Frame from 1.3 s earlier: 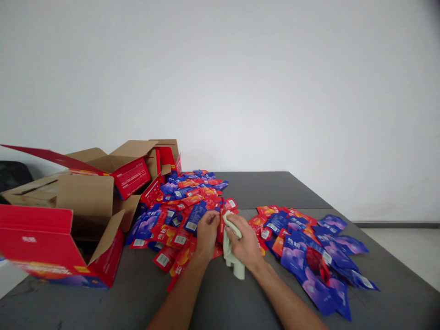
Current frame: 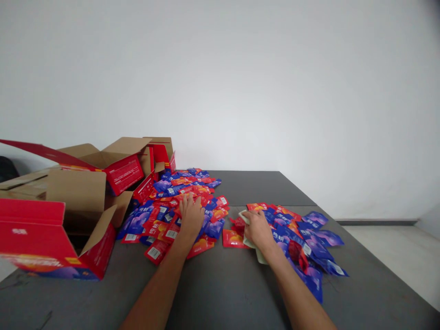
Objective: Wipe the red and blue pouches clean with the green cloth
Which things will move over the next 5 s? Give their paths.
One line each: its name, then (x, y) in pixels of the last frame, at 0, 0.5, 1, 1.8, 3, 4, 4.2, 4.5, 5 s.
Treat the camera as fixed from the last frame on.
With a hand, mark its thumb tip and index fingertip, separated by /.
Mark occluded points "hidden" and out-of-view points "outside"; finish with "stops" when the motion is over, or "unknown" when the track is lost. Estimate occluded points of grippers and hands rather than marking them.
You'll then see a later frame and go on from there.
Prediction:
pale green cloth: (250, 237) (247, 238) (235, 237) (227, 233) (222, 239) (256, 245) (256, 245) (256, 242) (251, 244)
red pouch: (234, 239) (242, 237) (224, 222) (223, 221) (220, 211) (210, 212) stops
red pouch: hidden hidden hidden (251, 227) (251, 227) (249, 221) (249, 221) (245, 220) (243, 217)
left hand: (206, 208)/(206, 200) (236, 248)/(240, 241) (221, 219)/(220, 212) (224, 233)/(226, 211) (214, 212)/(218, 213) (247, 222)/(250, 225) (250, 227)/(250, 231) (245, 231)/(247, 230) (243, 223)/(240, 216)
right hand: (250, 224)/(241, 216) (248, 222)/(240, 213) (236, 224)/(227, 212) (229, 231)/(218, 219) (224, 232)/(216, 221) (256, 222)/(251, 213) (257, 225)/(251, 216) (259, 222)/(252, 214) (249, 222)/(244, 219)

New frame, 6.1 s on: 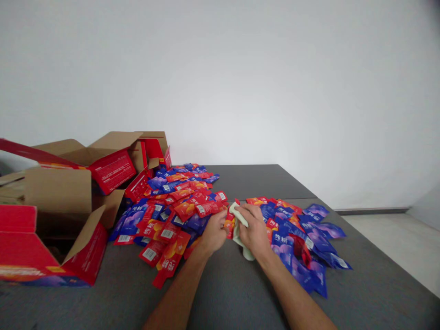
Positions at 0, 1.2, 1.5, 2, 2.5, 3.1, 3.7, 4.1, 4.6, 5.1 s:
pale green cloth: (239, 231) (238, 238) (251, 240) (255, 239) (244, 235) (241, 232) (240, 239) (228, 240) (236, 249) (267, 242)
red pouch: (230, 221) (235, 221) (227, 195) (231, 197) stops
red pouch: (243, 217) (243, 217) (243, 217) (249, 214) (236, 219) (232, 227) (220, 213) (223, 219) (226, 207) (238, 207)
left hand: (232, 232)/(238, 218) (230, 216)/(234, 210) (220, 202)/(219, 192) (247, 224)/(247, 214) (235, 225)/(238, 213) (230, 229)/(234, 210) (219, 217)/(213, 199) (220, 208)/(227, 211) (225, 208)/(225, 199) unknown
right hand: (241, 219)/(233, 209) (236, 219)/(231, 212) (250, 217)/(245, 211) (257, 216)/(252, 208) (244, 219)/(236, 207) (241, 221)/(233, 207) (239, 220)/(233, 210) (228, 231)/(217, 220) (236, 230)/(226, 221) (268, 219)/(265, 215)

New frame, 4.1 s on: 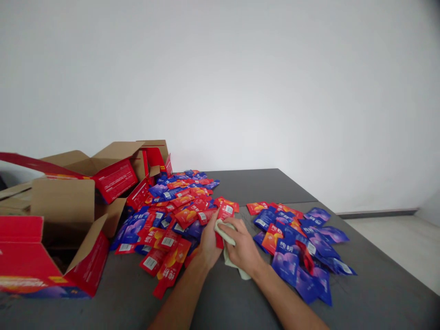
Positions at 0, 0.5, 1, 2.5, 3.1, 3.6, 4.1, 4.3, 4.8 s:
pale green cloth: (228, 246) (238, 256) (269, 248) (230, 241) (240, 241) (230, 233) (236, 241) (231, 251) (255, 251)
red pouch: (222, 225) (226, 213) (233, 207) stops
blue pouch: (265, 219) (265, 219) hidden (231, 212) (228, 216) (228, 213) (227, 222) (227, 214) (214, 206)
left hand: (220, 213)/(227, 217) (225, 213)/(226, 204) unknown
right hand: (229, 237)/(218, 225) (237, 236)/(227, 227) (269, 224)/(266, 220) (236, 239)/(220, 224) (240, 223)/(238, 210) (230, 234)/(222, 222) (235, 231)/(228, 215) (228, 240)/(218, 227) (253, 225)/(248, 222)

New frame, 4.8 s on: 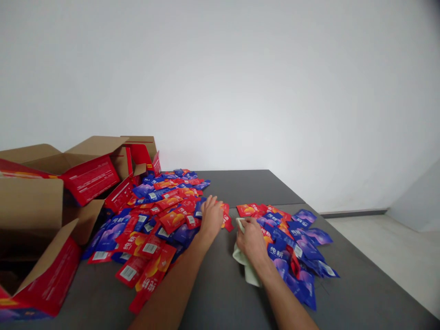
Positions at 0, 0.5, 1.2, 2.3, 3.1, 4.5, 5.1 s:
pale green cloth: (243, 255) (247, 256) (243, 252) (223, 252) (222, 250) (222, 260) (220, 259)
red pouch: (247, 210) (252, 208) (236, 215) (211, 234) (210, 237) (209, 230) (207, 236)
left hand: (220, 210)/(223, 203) (247, 210)/(248, 206) (233, 217)/(237, 213) (213, 250)/(216, 215) (211, 254)/(219, 217) (208, 234)/(210, 214) (207, 224)/(211, 218)
right hand: (242, 228)/(237, 225) (251, 227)/(247, 218) (246, 223)/(243, 212) (219, 237)/(208, 228) (221, 236)/(211, 223) (219, 232)/(215, 220) (219, 234)/(211, 225)

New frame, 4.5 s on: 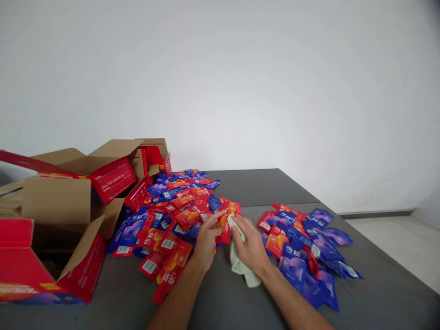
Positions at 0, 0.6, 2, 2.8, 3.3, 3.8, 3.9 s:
pale green cloth: (239, 257) (237, 256) (275, 275) (290, 279) (247, 256) (233, 240) (234, 240)
red pouch: (224, 227) (223, 233) (222, 213) (222, 213) hidden hidden hidden
red pouch: (276, 241) (276, 241) hidden (267, 236) (232, 220) (222, 225) (224, 225)
left hand: (224, 232)/(224, 212) (223, 221)/(225, 217) (254, 233)/(257, 231) (262, 237)/(261, 233) (232, 232)/(231, 213) (224, 240)/(224, 210) (226, 240)/(225, 211)
right hand: (234, 229)/(230, 218) (234, 232)/(226, 222) (269, 233)/(264, 233) (285, 237)/(280, 236) (243, 229)/(236, 219) (233, 217)/(225, 207) (235, 218)/(227, 207)

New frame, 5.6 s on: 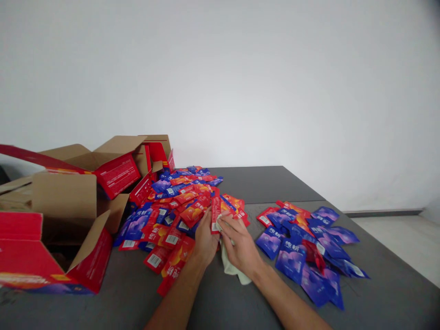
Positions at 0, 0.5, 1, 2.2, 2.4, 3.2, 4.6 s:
pale green cloth: (230, 258) (241, 249) (242, 264) (282, 249) (278, 246) (240, 241) (248, 240)
red pouch: (216, 213) (227, 230) hidden (226, 207) (226, 207) hidden hidden
blue pouch: (278, 220) (278, 220) (278, 220) (279, 211) (271, 207) (231, 216) (234, 224)
left hand: (214, 211)/(220, 208) (228, 220)/(234, 218) unknown
right hand: (226, 233)/(216, 221) (239, 224)/(230, 210) (235, 230)/(224, 223) (282, 220)/(283, 217) (280, 215)/(277, 213) (238, 228)/(226, 219) (249, 219)/(238, 206)

